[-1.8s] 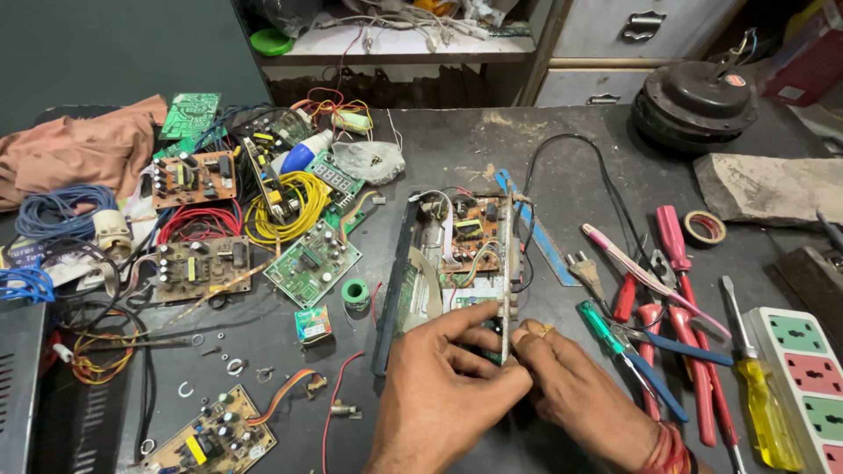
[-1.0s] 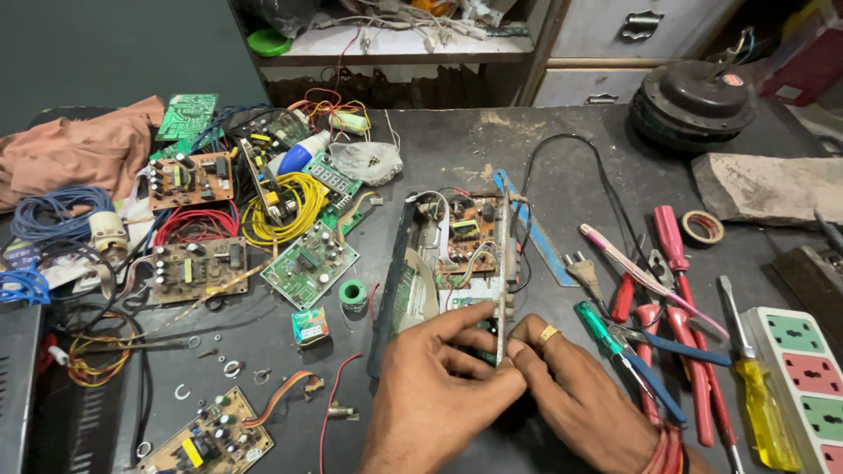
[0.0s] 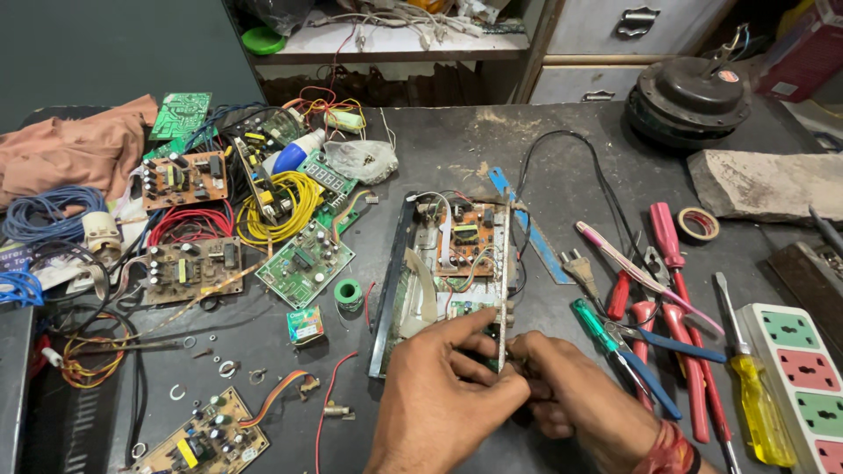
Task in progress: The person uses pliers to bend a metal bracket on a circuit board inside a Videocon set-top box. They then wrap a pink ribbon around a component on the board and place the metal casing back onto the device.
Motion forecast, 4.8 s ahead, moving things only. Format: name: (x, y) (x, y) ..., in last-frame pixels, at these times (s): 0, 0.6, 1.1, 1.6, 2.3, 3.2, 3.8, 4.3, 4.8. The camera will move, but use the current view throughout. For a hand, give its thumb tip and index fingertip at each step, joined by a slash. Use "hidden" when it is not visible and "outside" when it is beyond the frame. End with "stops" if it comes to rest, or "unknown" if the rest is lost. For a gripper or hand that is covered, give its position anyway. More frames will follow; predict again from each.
red-handled pliers: (659, 317) (659, 317) (695, 302) (831, 204) (642, 380) (565, 384) (580, 361) stops
pink and white toothbrush: (645, 278) (645, 278) (644, 254) (645, 306) stops
left hand: (514, 378)/(489, 311) (500, 364)/(479, 299) (492, 359)/(472, 302) (487, 361)/(473, 299) (488, 363)/(471, 300) (490, 366)/(473, 302) (491, 367)/(472, 299) (490, 370)/(471, 302) (491, 375)/(473, 309)
right hand: (517, 341)/(517, 379) (691, 364)/(721, 346) (761, 312)/(754, 324) (741, 308)/(748, 317) (635, 401)/(654, 382) (557, 414)/(569, 384) (597, 411)/(594, 366) (593, 412)/(602, 377) (588, 415)/(602, 382)

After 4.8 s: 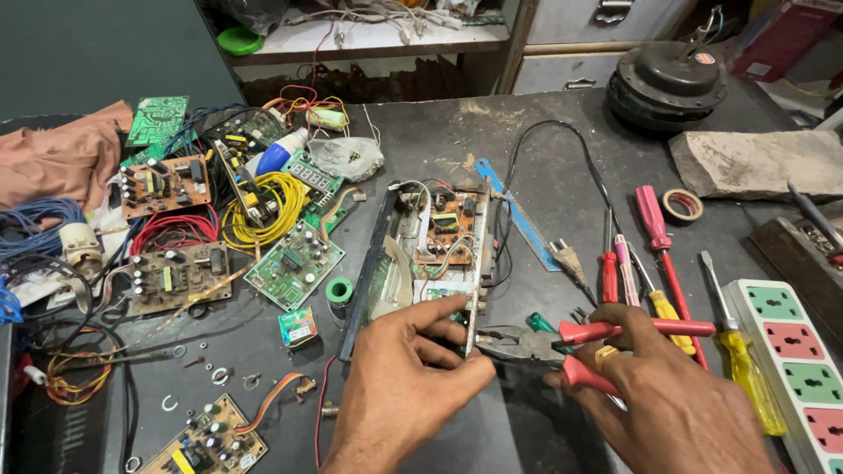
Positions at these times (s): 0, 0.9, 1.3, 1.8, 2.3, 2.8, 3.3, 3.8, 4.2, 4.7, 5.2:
red-handled pliers: (566, 350) (560, 356) (563, 371) (563, 367) (570, 380) (572, 372) (565, 377) (570, 373) (569, 376) (553, 351) (590, 355)
left hand: (482, 364)/(462, 300) (479, 365)/(458, 300) (478, 369)/(464, 303) (478, 368)/(469, 306) (481, 369)/(473, 314) (478, 371)/(468, 314) (477, 368)/(467, 313) (476, 372)/(469, 315) (475, 374)/(474, 316) (471, 354)/(460, 303) (464, 342)/(455, 299)
right hand: (582, 399)/(593, 366) (570, 398)/(594, 380) (561, 394)/(590, 381) (540, 399)/(604, 417) (562, 412)/(604, 430) (589, 425)/(593, 384) (584, 429)/(588, 379) (588, 412)/(593, 383) (585, 403)/(626, 423) (560, 366)/(603, 399) (615, 407)/(603, 354)

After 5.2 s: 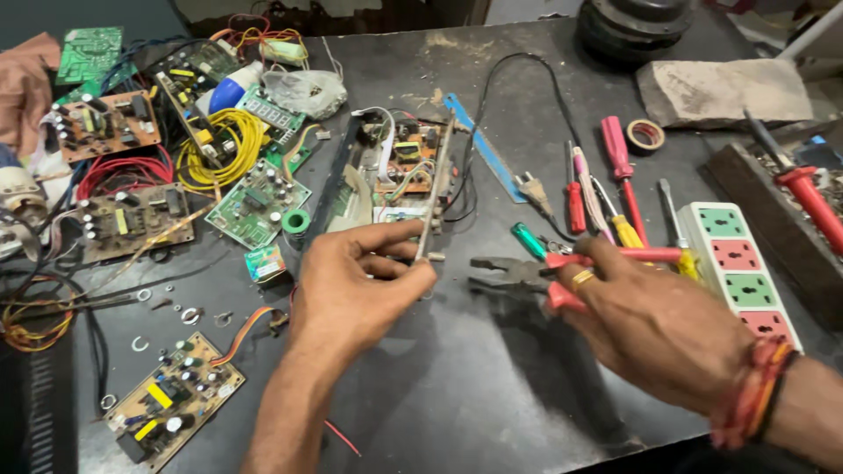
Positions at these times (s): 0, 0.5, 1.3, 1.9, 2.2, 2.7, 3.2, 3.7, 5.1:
red-handled pliers: (551, 279) (519, 270) (515, 273) (526, 276) (528, 281) (514, 285) (509, 297) stops
left hand: (426, 268)/(417, 229) (422, 268)/(418, 229) (422, 273)/(420, 235) (419, 279)/(418, 239) (420, 276)/(418, 236) (420, 278)/(418, 239) stops
right hand: (571, 323)/(563, 278) (541, 313)/(536, 271) (519, 304)/(531, 269) (524, 308)/(546, 298) (543, 320)/(559, 306) (519, 311)/(546, 299) (495, 300)/(544, 360) (515, 323)/(538, 310) (517, 325)/(537, 313)

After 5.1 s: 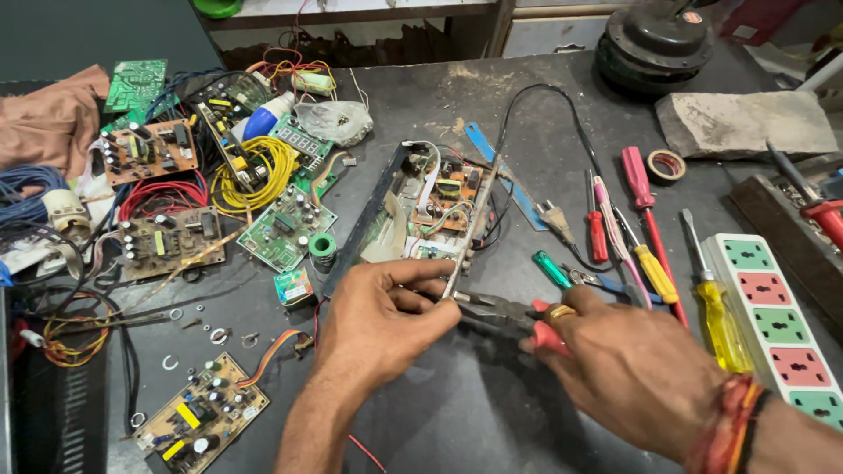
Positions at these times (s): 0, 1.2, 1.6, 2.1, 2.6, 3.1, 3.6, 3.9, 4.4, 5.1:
right hand: (543, 354)/(563, 341) (527, 358)/(561, 349) (545, 338)/(563, 325) (544, 339)/(571, 333) (514, 349)/(574, 394) (548, 331)/(568, 326) (526, 345)/(567, 345) (517, 353)/(561, 380) (545, 333)/(562, 322) (545, 333)/(565, 319)

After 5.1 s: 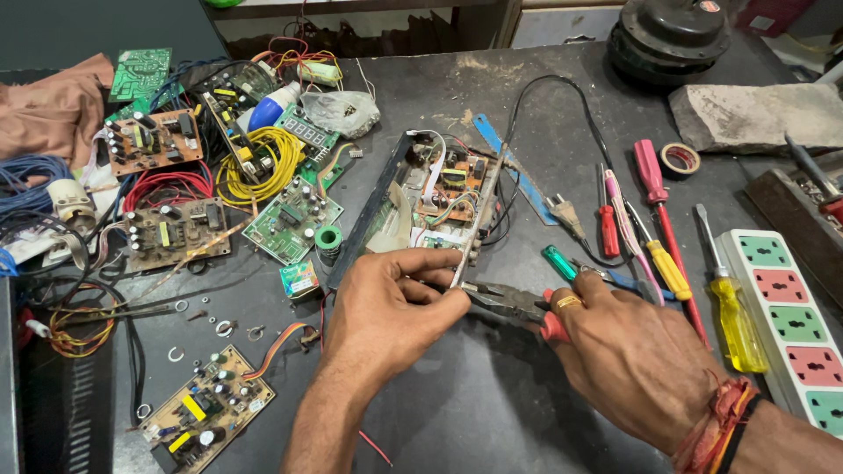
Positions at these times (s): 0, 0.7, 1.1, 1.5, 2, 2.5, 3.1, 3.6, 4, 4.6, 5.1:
open set-top box: (421, 215) (423, 215) (423, 213) (422, 216) (422, 217) (423, 215) (423, 215) (448, 226) (436, 218) (449, 224) (445, 257)
red-handled pliers: (547, 311) (546, 310) (545, 311) (545, 316) (546, 327) (550, 306) (549, 313) (581, 321) (614, 321) (620, 262) (620, 262)
left hand: (455, 298)/(454, 262) (456, 300)/(455, 264) (458, 298)/(454, 263) (458, 298)/(454, 261) (463, 302)/(456, 266) (461, 295)/(457, 263) (462, 299)/(460, 263) (505, 310)/(492, 269) (494, 299)/(482, 251) (386, 232)/(353, 217) (426, 276)/(369, 276)
right hand: (552, 329)/(572, 316) (550, 331)/(567, 316) (553, 334)/(563, 315) (538, 340)/(571, 336) (528, 339)/(581, 385) (565, 331)/(575, 318) (553, 336)/(567, 326) (584, 357)/(625, 349) (623, 354)/(613, 334) (518, 283)/(532, 253) (501, 288)/(511, 242)

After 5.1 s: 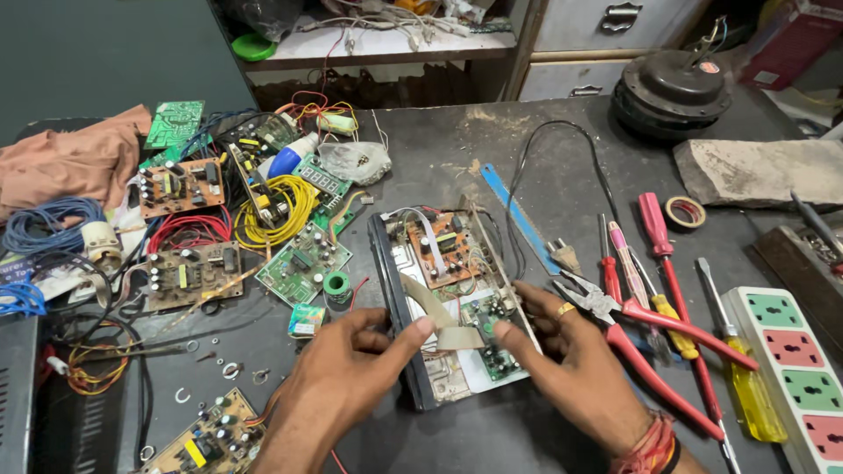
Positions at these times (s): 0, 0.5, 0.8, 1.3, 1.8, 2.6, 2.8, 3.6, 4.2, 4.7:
left hand: (430, 325)/(375, 321) (453, 353)/(377, 311) (453, 350)/(375, 312) (452, 350)/(373, 312) (453, 351)/(374, 309) (470, 367)/(377, 318) (472, 367)/(381, 317) (473, 368)/(371, 300) (459, 348)/(388, 312) (456, 349)/(378, 300)
right hand: (503, 337)/(513, 290) (487, 349)/(508, 287) (496, 369)/(504, 284) (491, 371)/(508, 286) (489, 378)/(507, 287) (487, 378)/(503, 286) (486, 379)/(500, 289) (498, 347)/(514, 291) stops

